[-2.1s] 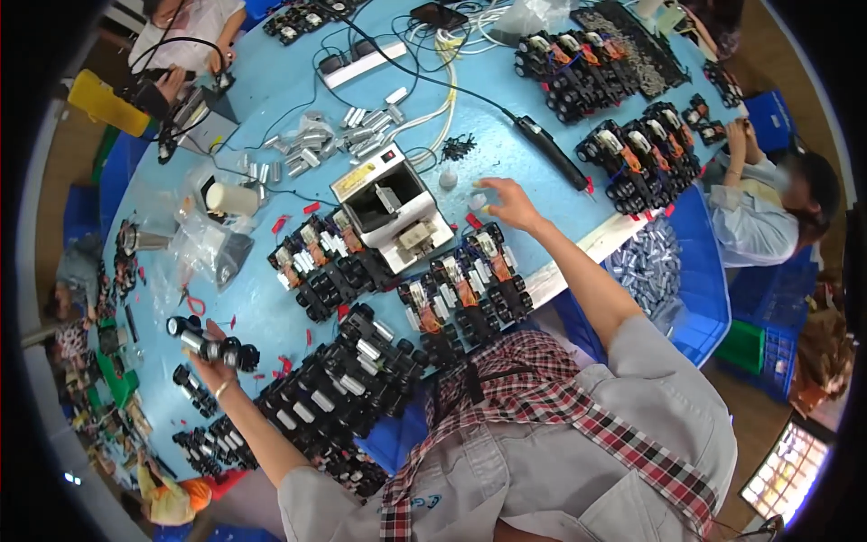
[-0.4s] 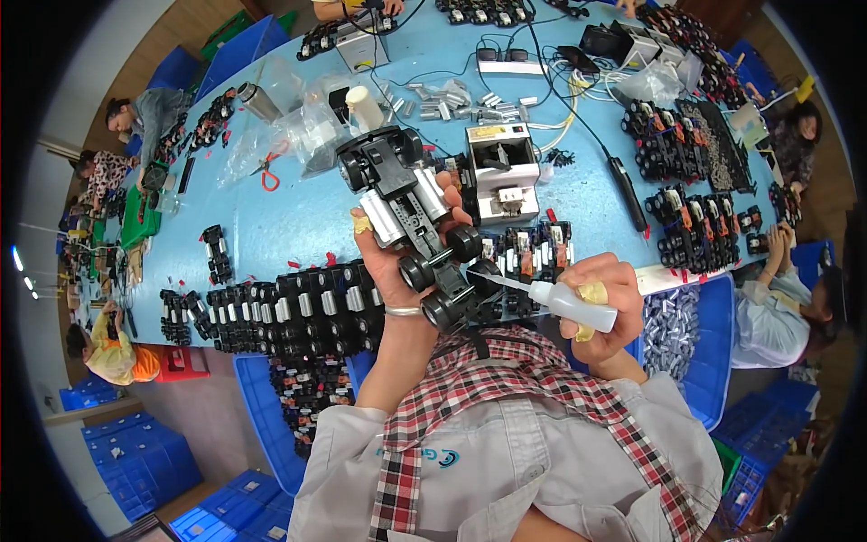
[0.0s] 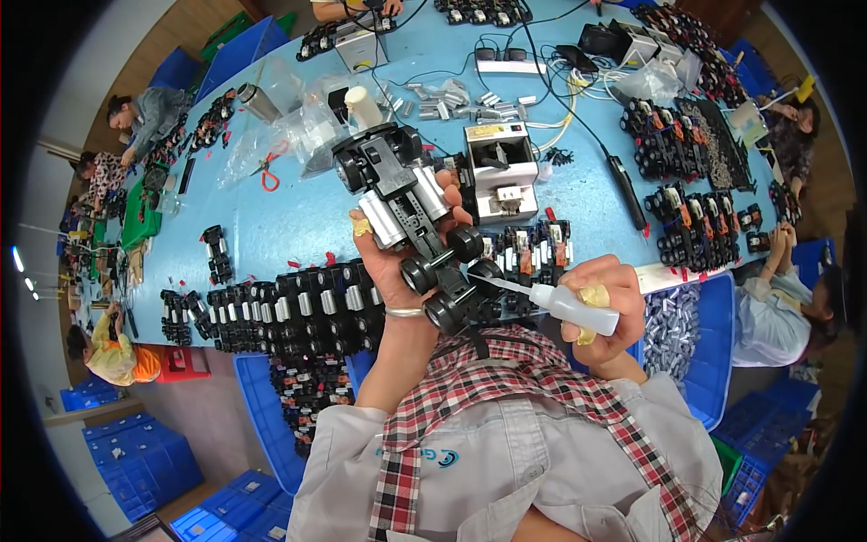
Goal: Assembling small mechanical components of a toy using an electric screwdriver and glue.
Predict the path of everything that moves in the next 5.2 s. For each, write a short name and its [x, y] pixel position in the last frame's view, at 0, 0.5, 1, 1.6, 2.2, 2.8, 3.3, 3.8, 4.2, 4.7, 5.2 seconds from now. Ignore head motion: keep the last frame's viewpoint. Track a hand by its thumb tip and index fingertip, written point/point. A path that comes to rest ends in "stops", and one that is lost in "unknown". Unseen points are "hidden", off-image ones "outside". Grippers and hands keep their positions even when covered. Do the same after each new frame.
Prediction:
black toy truck chassis with silver tanks: [410, 224] [410, 222] [392, 214] [401, 209] [349, 216] [371, 246] [372, 237] [402, 231] [362, 245] [356, 241] [363, 229]
small white glue bottle with long nozzle: [573, 308] [578, 311] [582, 314] [580, 309] [640, 210] [561, 197] stops
tiny black plastic part: hidden hidden hidden hidden hidden hidden [561, 149] [467, 224] [438, 277] [421, 282] [427, 266]
left hand: [345, 216]/[429, 172] [339, 221]/[425, 168] [336, 263]/[404, 158] [356, 266]/[415, 155] [304, 227]/[366, 160] [349, 233]/[384, 186] [349, 230]/[390, 185] [341, 236]/[414, 191] [310, 269]/[370, 198] [315, 291]/[359, 194] [328, 272]/[366, 182]
right hand: [550, 333]/[581, 291] [556, 339]/[585, 297] [568, 345]/[591, 300] [560, 343]/[587, 299] [628, 225]/[630, 210] [567, 167]/[563, 159] [568, 156]/[561, 149] [476, 225]/[475, 220] [454, 277]/[454, 267] [440, 286]/[443, 279] [443, 271]/[444, 262]

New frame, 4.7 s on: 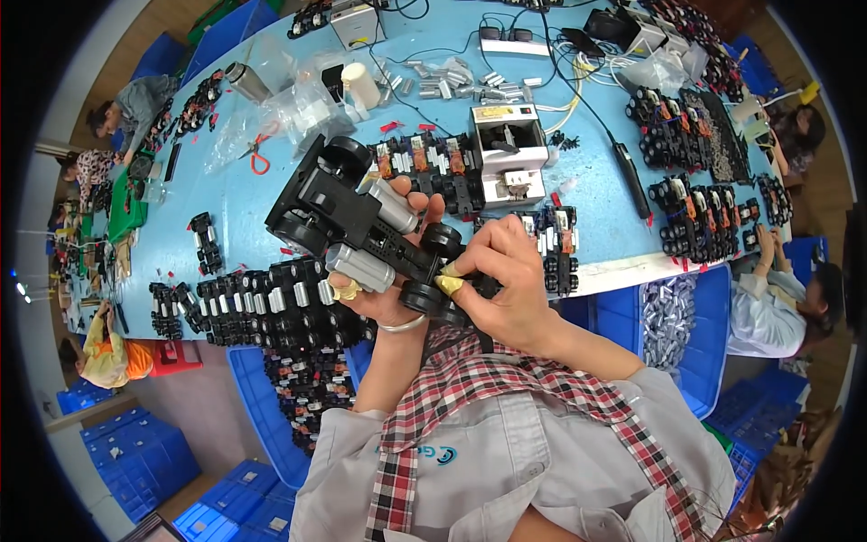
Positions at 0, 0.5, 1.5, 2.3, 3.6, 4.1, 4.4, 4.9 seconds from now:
black toy truck chassis with silver tanks: [368, 230] [375, 217] [272, 216] [222, 233] [215, 236] stops
black toy truck chassis with silver tanks: [392, 160] [392, 160] [392, 160] [392, 160] [430, 216] [408, 233] stops
small white glue bottle with long nozzle: [569, 184] [569, 184] hidden hidden [654, 297] [612, 367] [614, 372] [622, 374]
tiny black plastic part: [439, 275] [443, 257] hidden hidden hidden hidden hidden hidden
left hand: [324, 290]/[371, 178] [338, 267]/[378, 164] [262, 212]/[277, 209] [238, 210]/[216, 206] [355, 194]/[427, 152] [326, 227]/[402, 166] [323, 233]/[402, 166] [326, 240]/[396, 167]
right hand: [459, 279]/[463, 272] [460, 263]/[462, 253] [473, 219]/[475, 229] [474, 273]/[471, 271] [612, 307]/[636, 270] [569, 355]/[601, 320] [572, 358]/[604, 325] [575, 361]/[612, 328]

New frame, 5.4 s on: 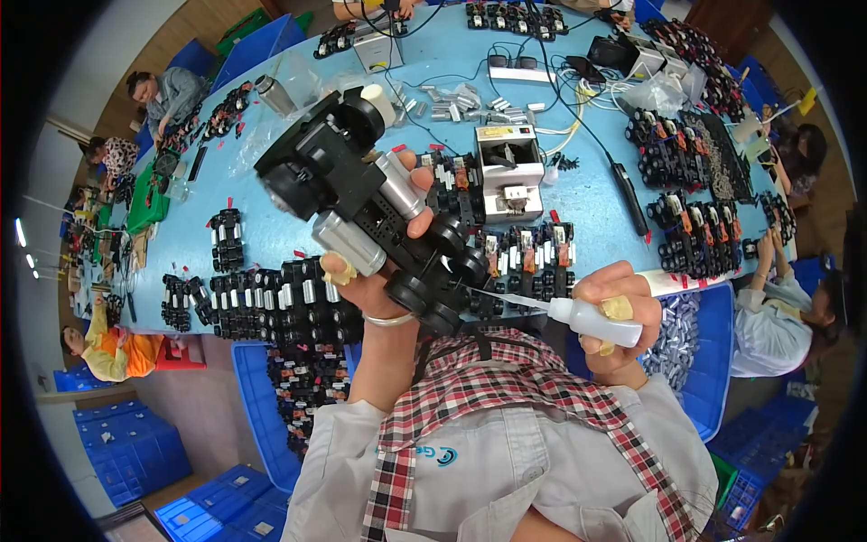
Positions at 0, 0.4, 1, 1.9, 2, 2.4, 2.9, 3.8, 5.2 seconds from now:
black toy truck chassis with silver tanks: [375, 214] [385, 198] [404, 160] [452, 166] [448, 172] [446, 191] [429, 200] [413, 202] [354, 188]
small white glue bottle with long nozzle: [593, 321] [586, 315] [578, 291] [558, 198] stops
tiny black plastic part: hidden hidden hidden hidden hidden hidden [544, 166] [569, 159] [422, 257]
left hand: [315, 260]/[366, 151] [341, 280]/[365, 148] [369, 267]/[385, 141] [385, 202]/[397, 162] [387, 211]/[397, 169] [390, 231]/[399, 185] [366, 243]/[384, 196] [351, 241]/[384, 196] [335, 241]/[362, 172]
right hand: [567, 347]/[605, 305] [563, 347]/[587, 307] [557, 333]/[582, 295] [557, 213]/[554, 200] [560, 211]/[557, 199] [545, 171]/[542, 169] [549, 168]/[546, 163] [572, 168]/[573, 160] [441, 260]/[445, 254]

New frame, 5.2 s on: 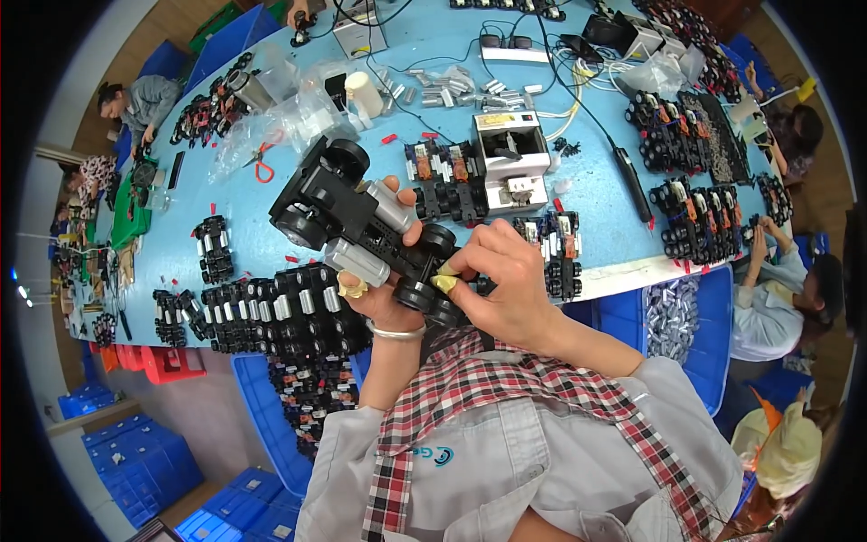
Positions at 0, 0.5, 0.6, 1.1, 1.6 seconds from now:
right hand: [457, 277]/[462, 271] [458, 277]/[457, 272] [459, 274]/[458, 268] [480, 298]/[471, 287] [454, 283]/[433, 272]

